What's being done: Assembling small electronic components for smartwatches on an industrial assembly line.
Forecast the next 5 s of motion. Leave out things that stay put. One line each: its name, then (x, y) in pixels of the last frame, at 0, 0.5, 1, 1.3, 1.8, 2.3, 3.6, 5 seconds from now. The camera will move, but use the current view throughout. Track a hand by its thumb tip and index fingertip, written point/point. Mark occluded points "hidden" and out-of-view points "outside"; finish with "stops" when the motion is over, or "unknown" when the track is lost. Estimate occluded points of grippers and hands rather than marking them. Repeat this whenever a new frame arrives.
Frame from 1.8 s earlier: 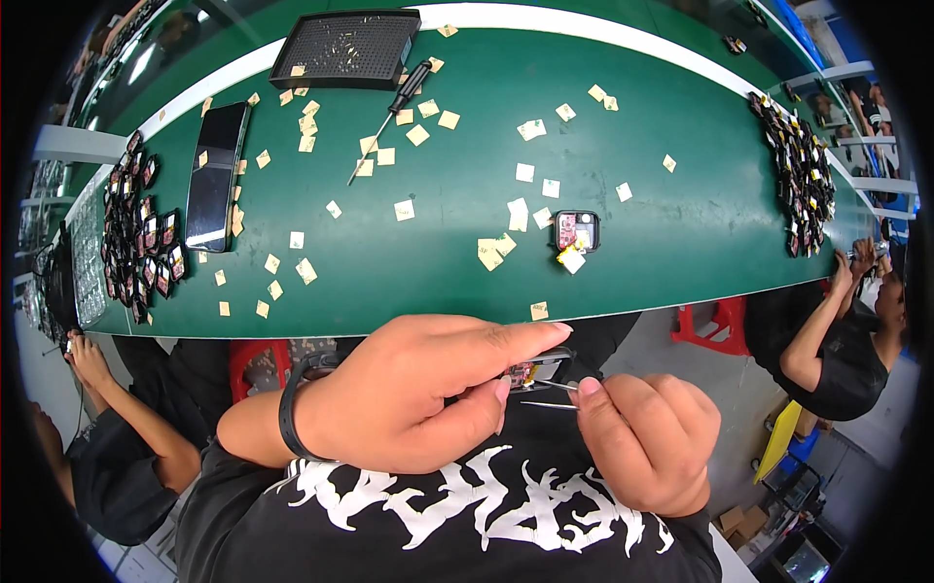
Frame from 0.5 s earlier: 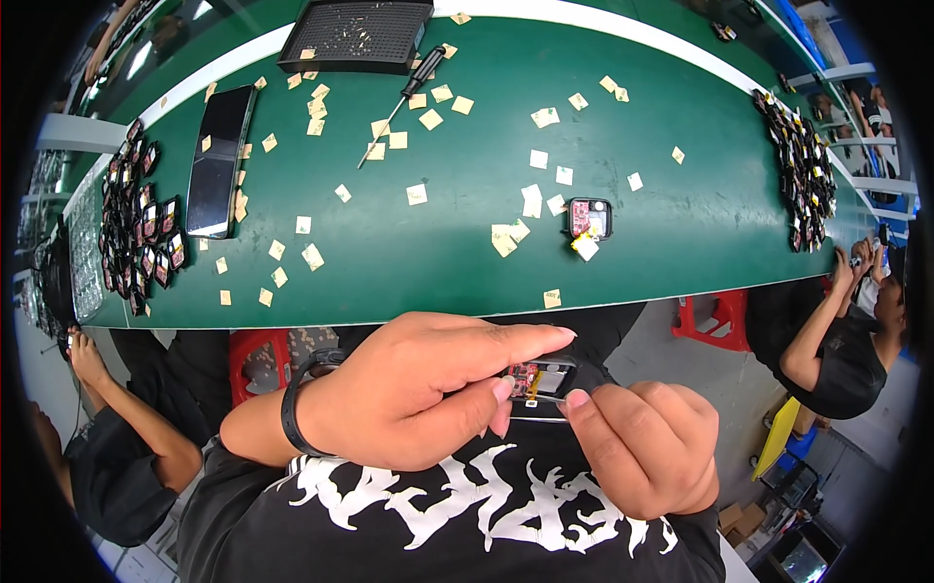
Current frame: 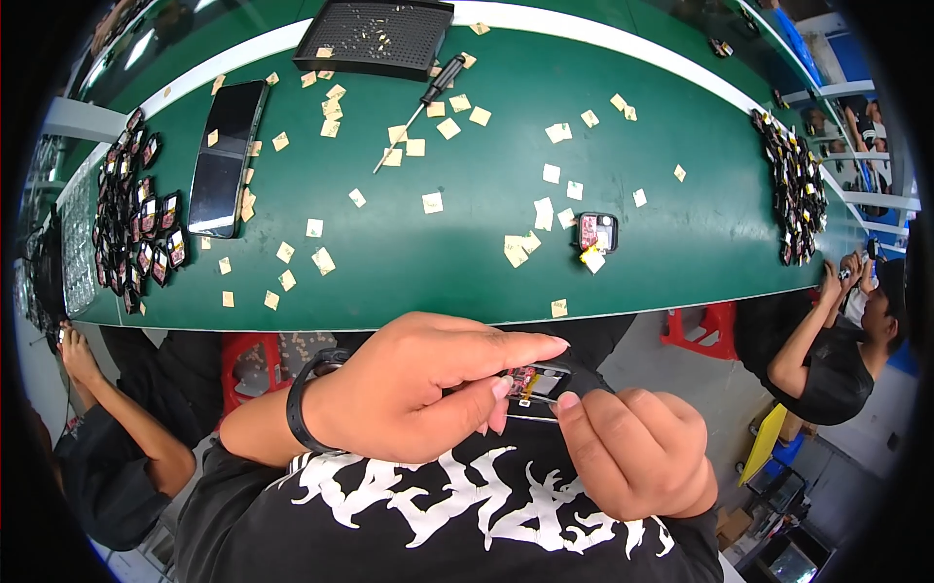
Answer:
metal tweezers: (547, 410) (648, 324) hidden hidden hidden (484, 394) (501, 304) (518, 308)
black smartwatch case with circuit board: (534, 385) (414, 320) (275, 300) (234, 272) (186, 290) (178, 293) stops
black smartwatch case with circuit board: (595, 232) (595, 232) (606, 236) (622, 229) (614, 223) (445, 330) (462, 278) (464, 297)
left hand: (486, 376)/(557, 347) (398, 329)/(430, 288) (260, 334)/(280, 259) (242, 283)/(234, 245) (189, 294)/(173, 274) (401, 281)/(452, 254) (452, 296)/(461, 261) (457, 318)/(478, 272)
right hand: (580, 407)/(579, 402) (613, 324)/(634, 301) (597, 260)/(628, 216) (619, 243)/(638, 208) (626, 237)/(627, 205) (499, 329)/(482, 310) (492, 314)/(501, 314) (498, 312)/(504, 292)

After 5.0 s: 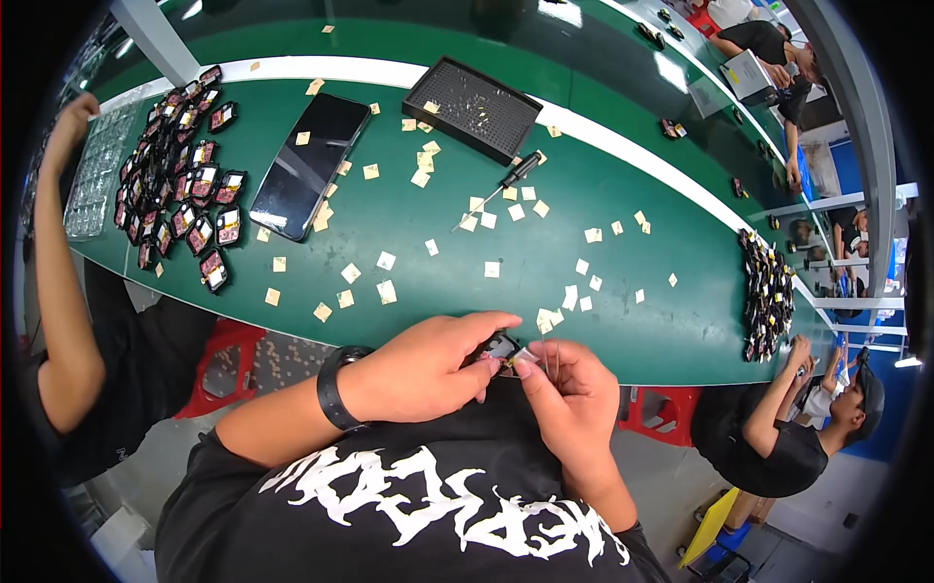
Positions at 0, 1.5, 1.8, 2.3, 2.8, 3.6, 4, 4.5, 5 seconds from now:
metal tweezers: (540, 364) (538, 335) (550, 332) (548, 330) (637, 366) (616, 358) (620, 361) (619, 361) hidden
black smartwatch case with circuit board: (501, 348) (496, 338) (496, 339) (499, 337) (495, 340) (495, 349) (497, 354) (501, 362) (352, 280)
left hand: (494, 364)/(511, 331) (493, 360)/(521, 331) (494, 358)/(522, 330) (491, 356)/(519, 320) (479, 344)/(515, 321) (483, 362)/(514, 324) (479, 366)/(514, 329) (476, 380)/(524, 333) (340, 286)/(347, 281)
right hand: (523, 365)/(531, 350) (506, 357)/(511, 356) (505, 350)/(519, 342) (508, 340)/(515, 336) (616, 347)/(622, 348) (606, 348)/(613, 345) (610, 348)/(615, 346) (609, 349)/(616, 348) (635, 345)/(648, 340)

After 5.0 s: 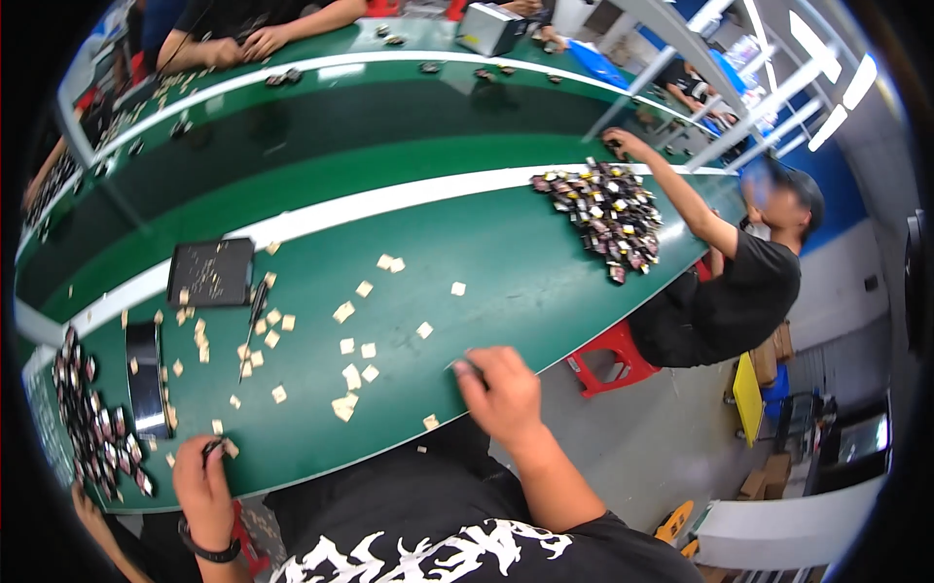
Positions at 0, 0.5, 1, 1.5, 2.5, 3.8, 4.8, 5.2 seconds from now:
metal tweezers: hidden hidden hidden (424, 469) (395, 438) (388, 425) (410, 423) hidden
black smartwatch case with circuit board: (213, 447) (162, 440) (171, 445) (181, 451) stops
black smartwatch case with circuit board: (617, 273) (618, 276) (584, 315) (394, 471) (343, 421) (345, 422) (329, 424) (329, 427)
left hand: (210, 455)/(212, 449) (168, 440)/(158, 425) (177, 445)/(164, 425) (330, 412)/(364, 393) (354, 428)/(350, 404) (356, 432)/(346, 410) (360, 428)/(352, 404) (361, 428)/(355, 410)
right hand: (465, 367)/(473, 356) (605, 276)/(628, 271) (556, 318)/(578, 307) (402, 469)/(383, 428) (394, 434)/(394, 453) (381, 438)/(389, 434) (380, 433)/(384, 415) (384, 426)/(388, 420)

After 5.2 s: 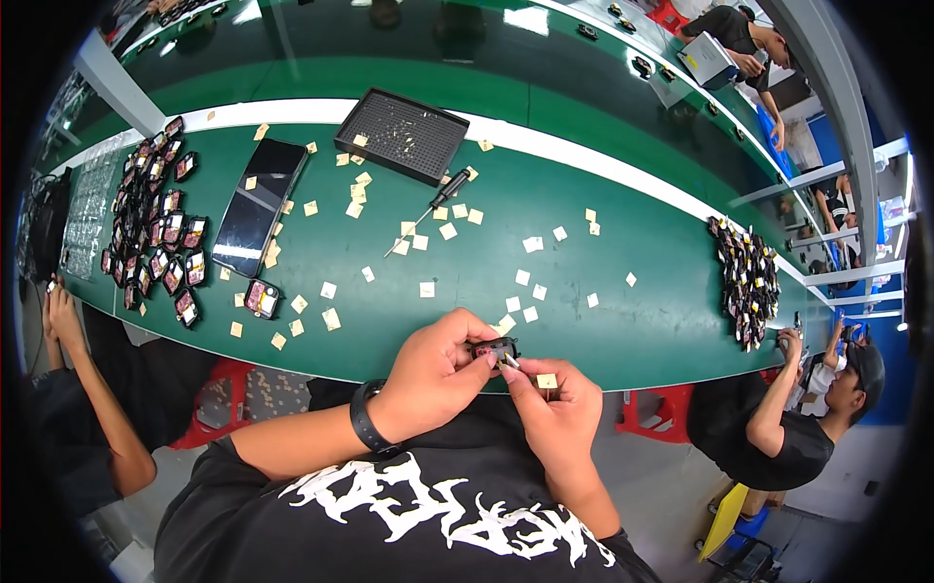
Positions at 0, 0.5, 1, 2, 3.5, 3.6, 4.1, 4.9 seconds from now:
black smartwatch case with circuit board: (263, 297) (263, 297) (263, 297) (263, 297) (263, 297) (263, 297) (257, 304) (188, 302)
black smartwatch case with circuit board: (495, 351) (496, 351) (496, 353) (498, 365) (205, 310) (206, 309) (204, 306) hidden
left hand: (486, 361)/(491, 342) (485, 362)/(497, 345) (483, 363)/(498, 349) (492, 376)/(507, 356) (222, 308)/(212, 296) (223, 306)/(211, 293) (277, 347)/(271, 306) (267, 344)/(263, 311)
right hand: (511, 371)/(516, 365) (516, 370)/(526, 363) (511, 369)/(515, 359) (516, 364)/(510, 356) (553, 344)/(553, 343) (553, 344)/(554, 343) (556, 341)/(558, 342) (575, 337)/(564, 342)

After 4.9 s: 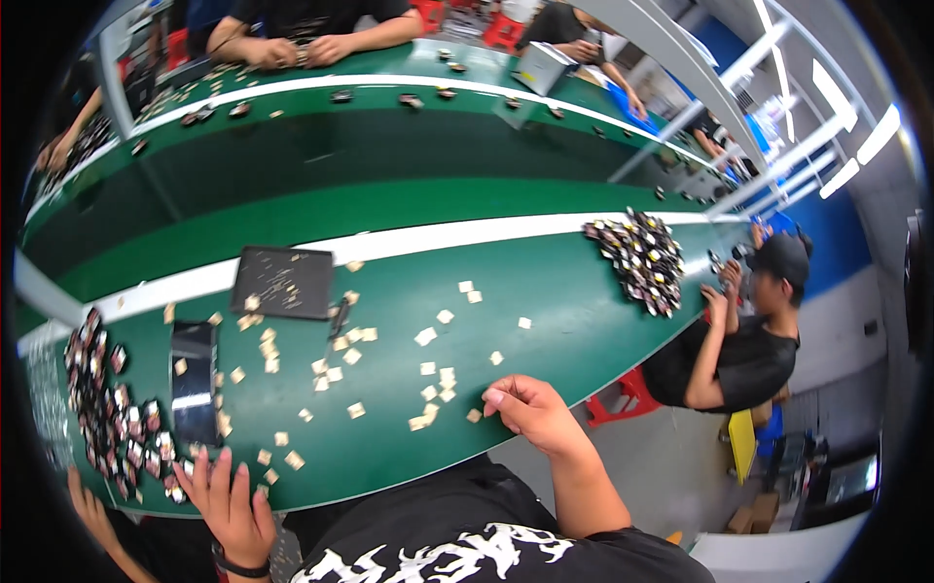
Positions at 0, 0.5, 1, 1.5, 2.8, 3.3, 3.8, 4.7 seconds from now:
metal tweezers: hidden hidden hidden hidden (452, 454) (455, 455) (448, 443) (443, 419)
black smartwatch case with circuit board: (178, 484) (196, 480) (214, 476) stops
black smartwatch case with circuit board: hidden hidden hidden hidden (399, 426) (405, 429) (407, 428) (418, 436)
left hand: (254, 495)/(238, 470) (208, 435)/(185, 303) (433, 441)/(434, 426) (428, 450)/(429, 441) (407, 430)/(406, 402) (408, 435)/(413, 410) (415, 434)/(419, 406) (418, 442)/(425, 411)
right hand: (494, 392)/(488, 399) (629, 294)/(647, 281) (627, 278)/(635, 274) (639, 277)/(640, 273) (445, 439)/(440, 445) (424, 438)/(431, 431) (439, 441)/(446, 425) (440, 437)/(437, 430)

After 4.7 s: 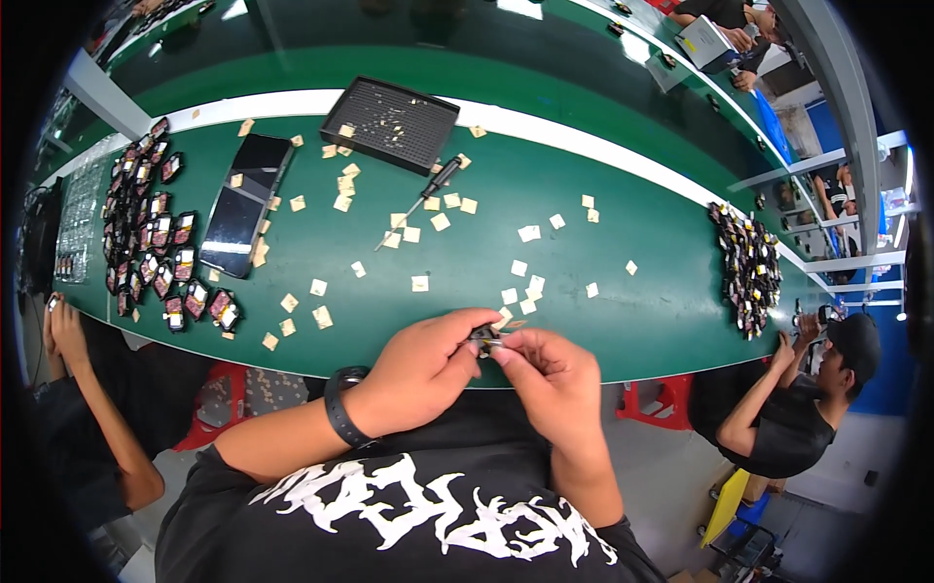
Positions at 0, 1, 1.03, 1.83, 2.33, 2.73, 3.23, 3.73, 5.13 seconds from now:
metal tweezers: (511, 335) (497, 323) (499, 324) hidden hidden hidden hidden (501, 427) (547, 386)
black smartwatch case with circuit board: (485, 340) (473, 341) (475, 342) (471, 329) (181, 238) (202, 163) stops
black smartwatch case with circuit board: hidden hidden hidden hidden hidden hidden (672, 307) (504, 348) (490, 339)
left hand: (473, 349)/(495, 318) (462, 353)/(488, 307) (462, 349)/(487, 305) (469, 339)/(490, 315) (199, 228)/(200, 220) (208, 162)/(206, 160) (348, 283)/(360, 229) (498, 329)/(516, 322) (489, 345)/(494, 320)
right hand: (499, 353)/(499, 345) (484, 347)/(491, 338) (484, 347)/(490, 339) (713, 301)/(727, 286) (727, 295)/(733, 283) (716, 320)/(722, 300) (661, 333)/(666, 322) (515, 409)/(519, 397) (557, 358)/(543, 398)

